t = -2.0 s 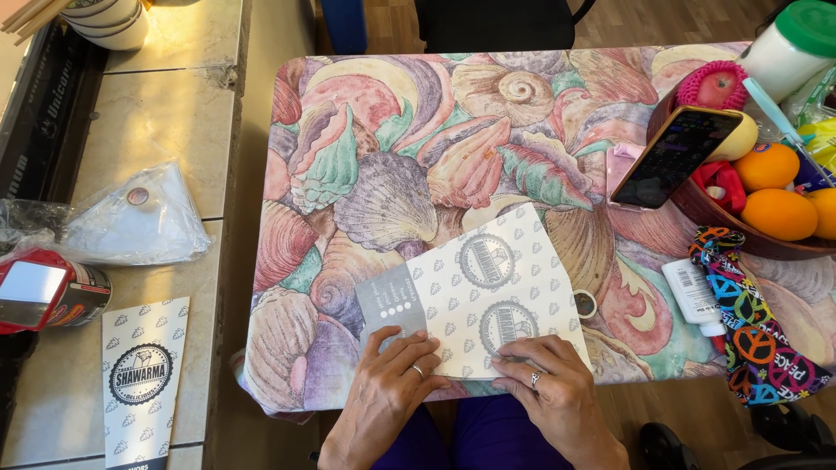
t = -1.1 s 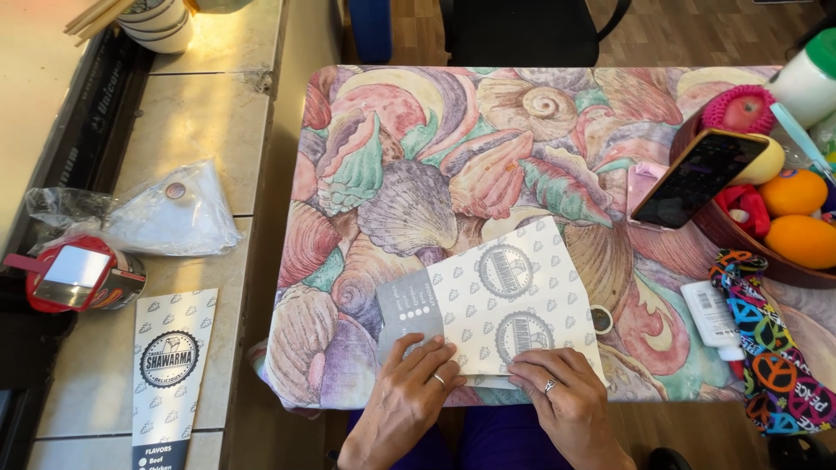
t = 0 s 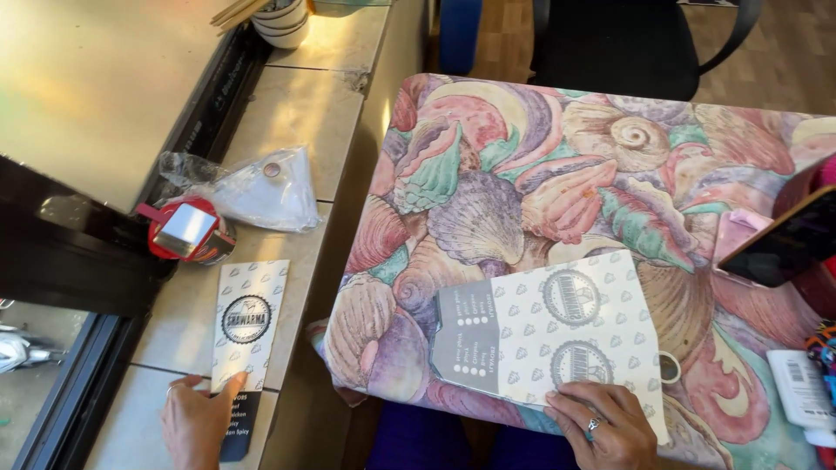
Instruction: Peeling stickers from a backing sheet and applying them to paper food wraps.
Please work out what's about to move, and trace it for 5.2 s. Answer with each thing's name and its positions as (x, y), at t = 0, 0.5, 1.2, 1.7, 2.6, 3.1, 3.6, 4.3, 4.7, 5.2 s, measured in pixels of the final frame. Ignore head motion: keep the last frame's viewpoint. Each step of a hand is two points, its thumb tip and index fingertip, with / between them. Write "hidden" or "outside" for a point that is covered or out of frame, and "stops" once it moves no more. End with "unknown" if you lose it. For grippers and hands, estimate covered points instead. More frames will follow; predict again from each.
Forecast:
narrow folded shawarma sleeve with black end: (242, 350) (248, 350) (464, 217) (487, 209) stops
left hand: (240, 378)/(198, 385) (252, 378)/(216, 383) (426, 225)/(428, 208) (512, 305)/(527, 312) (508, 389)/(504, 382) (511, 391)/(506, 379) (503, 381)/(506, 375) (499, 383)/(502, 381) stops
right hand: (547, 406)/(550, 392) (543, 403)/(547, 387) (542, 405)/(548, 394) (545, 403)/(550, 393) (547, 407)/(548, 390) (552, 394)/(557, 390) (530, 401)/(540, 388) (533, 399)/(539, 388) (531, 399)/(539, 390) (536, 384)/(541, 386)

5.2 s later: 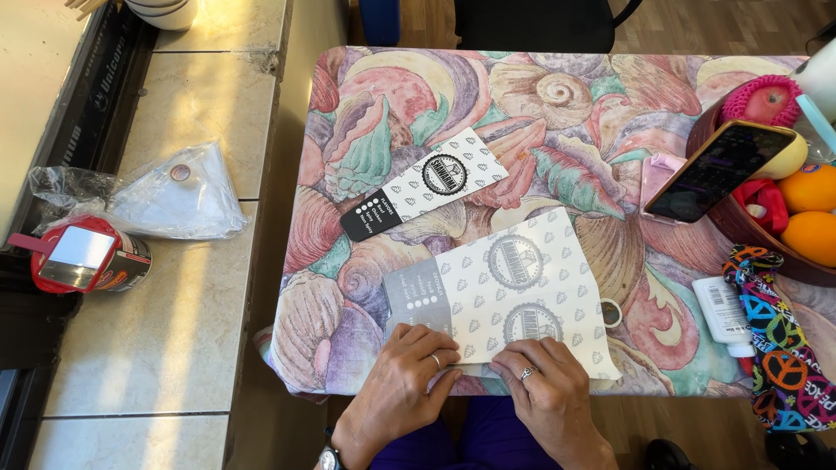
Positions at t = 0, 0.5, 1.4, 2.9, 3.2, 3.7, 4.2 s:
left hand: (461, 367)/(459, 359) (448, 366)/(450, 353) (414, 366)/(413, 362) (413, 349)/(405, 356) (406, 346)/(407, 351) (438, 383)/(451, 356) (438, 374)/(471, 354)
right hand: (492, 357)/(497, 358) (476, 366)/(479, 361) (462, 362)/(457, 361) (466, 355)/(472, 357) (469, 354)/(473, 360) (506, 361)/(516, 361) (504, 355)/(518, 359)

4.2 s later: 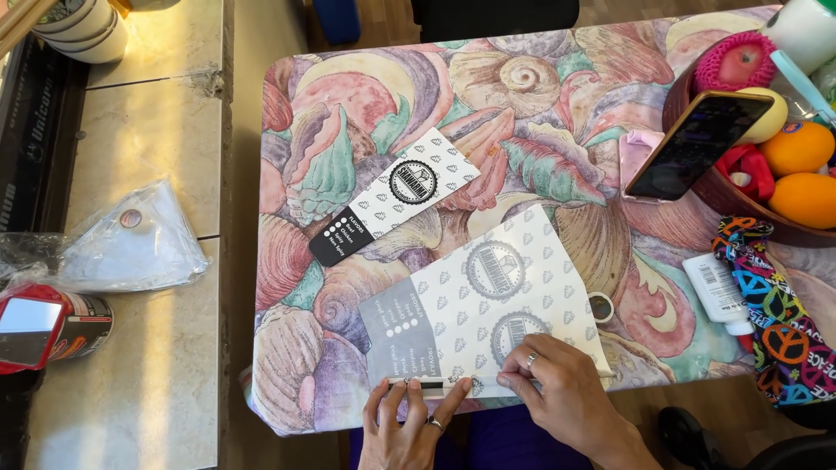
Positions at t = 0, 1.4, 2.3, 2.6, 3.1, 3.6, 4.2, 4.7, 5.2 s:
small round white cap with dark centre: (600, 307) (600, 307) (583, 343) (549, 378) (602, 365) (568, 374) (517, 381) (468, 375) (455, 384)
left hand: (432, 402)/(464, 378) (428, 379)/(489, 371) (464, 399)/(487, 366) (465, 400)/(485, 370) (447, 397)/(488, 368) (449, 396)/(491, 370) (454, 401)/(491, 369) (451, 391)/(446, 368) (438, 393)/(428, 366)
right hand: (499, 373)/(513, 377) (553, 370)/(561, 371) (582, 363)/(585, 343) (540, 399)/(542, 381) (595, 388)/(604, 365) (566, 392)/(571, 374) (514, 403)/(516, 380) (469, 391)/(466, 370) (445, 409)/(450, 358)

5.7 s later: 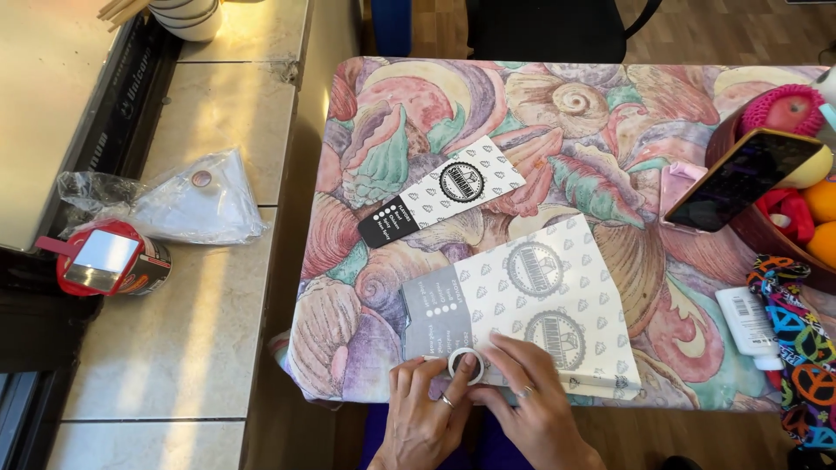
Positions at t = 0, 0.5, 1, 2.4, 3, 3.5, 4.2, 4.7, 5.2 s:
wide printed shawarma wrapper sheet: (522, 312) (524, 308) (525, 311) (527, 310) (525, 313) (526, 316) (518, 285) (522, 295) (522, 296)
small round white cap with dark centre: (465, 364) (465, 364) (492, 375) (371, 339) stops
left hand: (469, 386)/(468, 356) (484, 380)/(468, 358) (510, 387)/(495, 367) (383, 350)/(381, 333) (439, 363)/(426, 377) (453, 356)/(448, 355) (496, 392)/(478, 367) (489, 383)/(477, 367) (503, 382)/(481, 342)
right hand: (468, 385)/(483, 349) (520, 381)/(511, 370) (521, 389)/(511, 374) (502, 400)/(510, 375) (507, 380)/(509, 375) (507, 372)/(510, 368) (580, 344)/(588, 336) (496, 343)/(497, 349) (505, 323)/(510, 315)

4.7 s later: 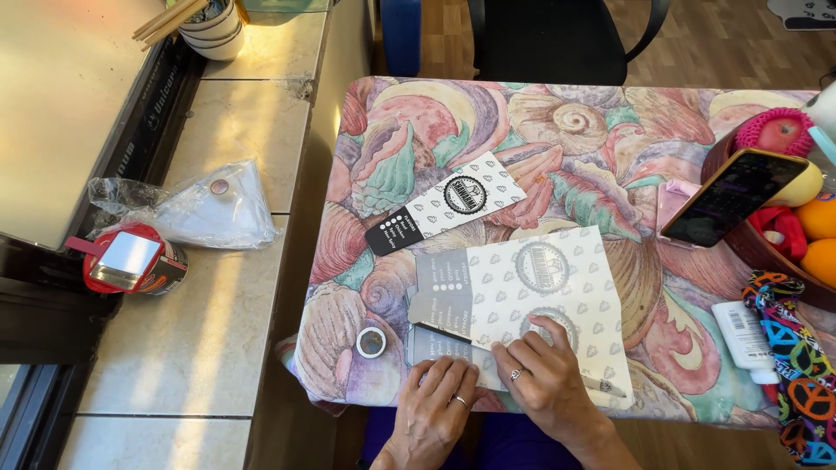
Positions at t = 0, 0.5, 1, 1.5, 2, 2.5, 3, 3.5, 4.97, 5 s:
wide printed shawarma wrapper sheet: (520, 300) (520, 302) (519, 304) (531, 326) (523, 336) stops
left hand: (487, 384)/(476, 368) (501, 384)/(480, 345) (500, 386)/(478, 343) (501, 386)/(478, 344) (491, 380)/(479, 358) (453, 341)/(461, 336) (457, 341)/(461, 340) (451, 339)/(465, 336) (482, 344)/(487, 345) (483, 344)/(487, 345)
right hand: (494, 345)/(496, 351) (504, 328)/(509, 320) (509, 243)/(513, 249) (523, 328)/(519, 324) (513, 355)/(508, 354) (518, 362)/(514, 358) (582, 386)/(580, 378) (578, 380)/(581, 376) stops

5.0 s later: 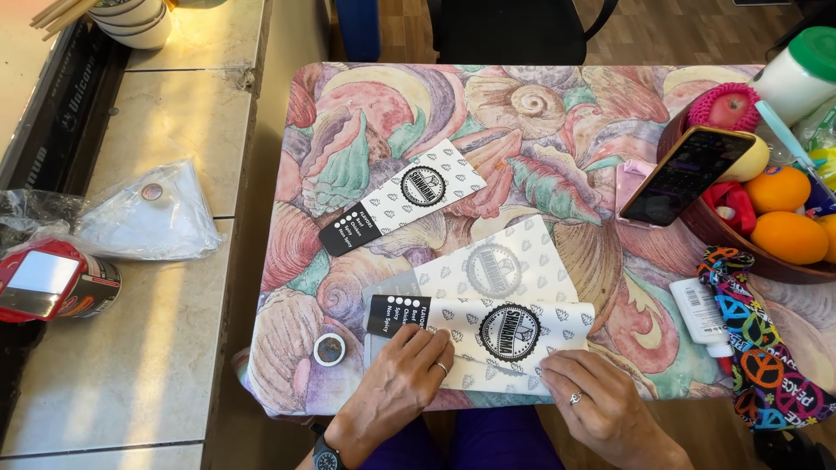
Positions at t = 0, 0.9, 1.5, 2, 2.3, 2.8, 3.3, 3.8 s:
small round white cap with dark centre: (329, 350) (329, 350) (329, 350) (356, 313) (415, 303) (496, 304) (385, 309) (552, 301)
left hand: (442, 346)/(447, 347) (496, 388)/(466, 353) (472, 391)/(491, 357) (478, 411)/(509, 366) (481, 379)/(503, 359) (474, 385)/(502, 354) (465, 393)/(506, 355) (478, 384)/(504, 355)
right hand: (541, 375)/(542, 371) (515, 410)/(523, 376) (386, 325)/(360, 343) (380, 324)/(345, 331) (430, 320)/(411, 310) (527, 313)/(479, 314) (392, 326)/(385, 317) (559, 327)/(545, 307)

